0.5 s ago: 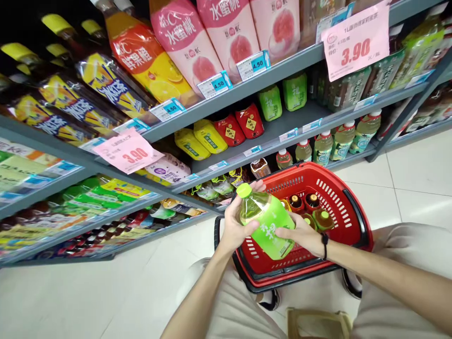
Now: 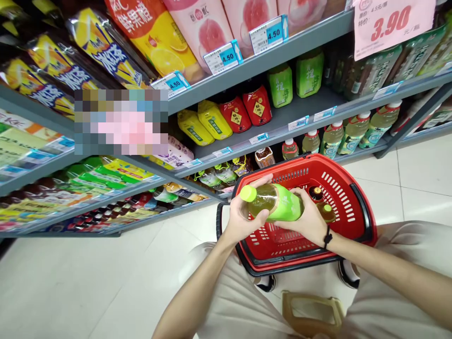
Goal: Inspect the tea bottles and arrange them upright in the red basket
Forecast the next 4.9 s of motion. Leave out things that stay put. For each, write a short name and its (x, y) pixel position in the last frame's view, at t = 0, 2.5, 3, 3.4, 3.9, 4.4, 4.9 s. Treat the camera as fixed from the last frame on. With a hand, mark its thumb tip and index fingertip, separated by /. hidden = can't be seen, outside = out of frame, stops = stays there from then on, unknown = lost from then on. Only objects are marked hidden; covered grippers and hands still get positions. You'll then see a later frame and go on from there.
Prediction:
light green label tea bottle with green cap: (273, 203) (278, 233) (284, 234) (284, 233) (284, 231) (262, 215) (258, 196)
left hand: (272, 213)/(269, 180) (275, 196)/(282, 217) (273, 198)/(288, 218) (263, 196)/(292, 197) (259, 192)/(284, 200) (215, 171)/(233, 170) (215, 178)/(219, 179)
right hand: (275, 222)/(288, 195) (283, 210)/(274, 215) (282, 211)/(278, 220) (281, 216)/(282, 221) (283, 214)/(281, 221) (276, 205)/(267, 226) (284, 195)/(274, 199)

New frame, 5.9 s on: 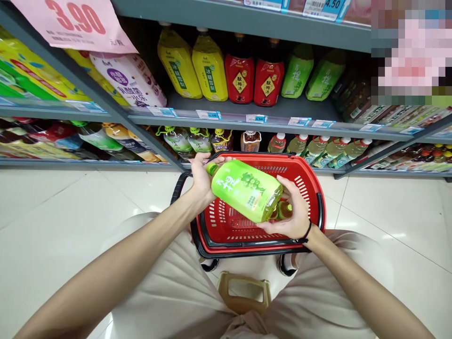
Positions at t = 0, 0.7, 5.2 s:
light green label tea bottle with green cap: (246, 188) (260, 180) (267, 211)
left hand: (213, 154)/(219, 157) (236, 154)/(240, 154) (286, 221)/(288, 210)
right hand: (257, 225)/(276, 177) (294, 173)/(268, 188) (303, 185)/(303, 186)

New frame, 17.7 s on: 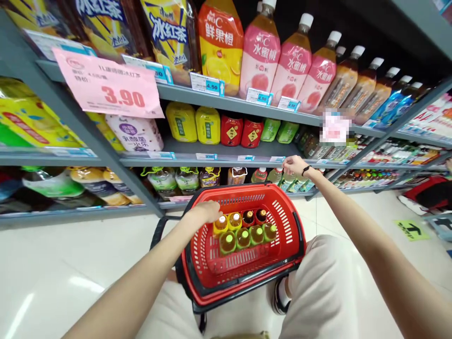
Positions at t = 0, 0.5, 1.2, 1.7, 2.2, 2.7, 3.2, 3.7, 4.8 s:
dark green label tea bottle with white cap: hidden hidden hidden (309, 146) (308, 151) (279, 217) (284, 226) (282, 229) (271, 216)
left hand: (221, 213)/(214, 212) (224, 216)/(219, 217) (227, 218)/(222, 221) (228, 224)/(226, 224) (236, 220)/(234, 215) (282, 255)/(282, 212) (272, 251)/(289, 244) (269, 254)/(286, 249) (252, 236)/(279, 215)
right hand: (280, 167)/(282, 169) (279, 146)/(278, 147) (318, 140)/(322, 139) (310, 140)/(313, 140) (323, 154)/(309, 154) (290, 196)/(268, 198) (302, 201)/(273, 200) (296, 201)/(272, 207) (274, 207)/(271, 189)

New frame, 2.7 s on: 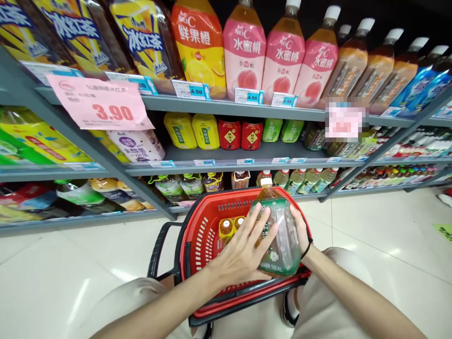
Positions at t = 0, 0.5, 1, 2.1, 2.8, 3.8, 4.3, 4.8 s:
dark green label tea bottle with white cap: (275, 231) (281, 242) (279, 244) (268, 228) (259, 217) (255, 236) (256, 235) (258, 229)
left hand: (279, 275)/(276, 226) (268, 269)/(287, 263) (265, 272)/(284, 269) (251, 248)/(276, 228) (267, 233)/(246, 193) (263, 239)/(256, 209) (262, 242)/(256, 210) (261, 240)/(253, 202)
right hand: (288, 206)/(264, 208) (301, 212)/(269, 210) (295, 212)/(268, 218) (270, 218)/(270, 196) (277, 205)/(271, 198) (264, 223)/(259, 234) (266, 221)/(259, 232) unknown

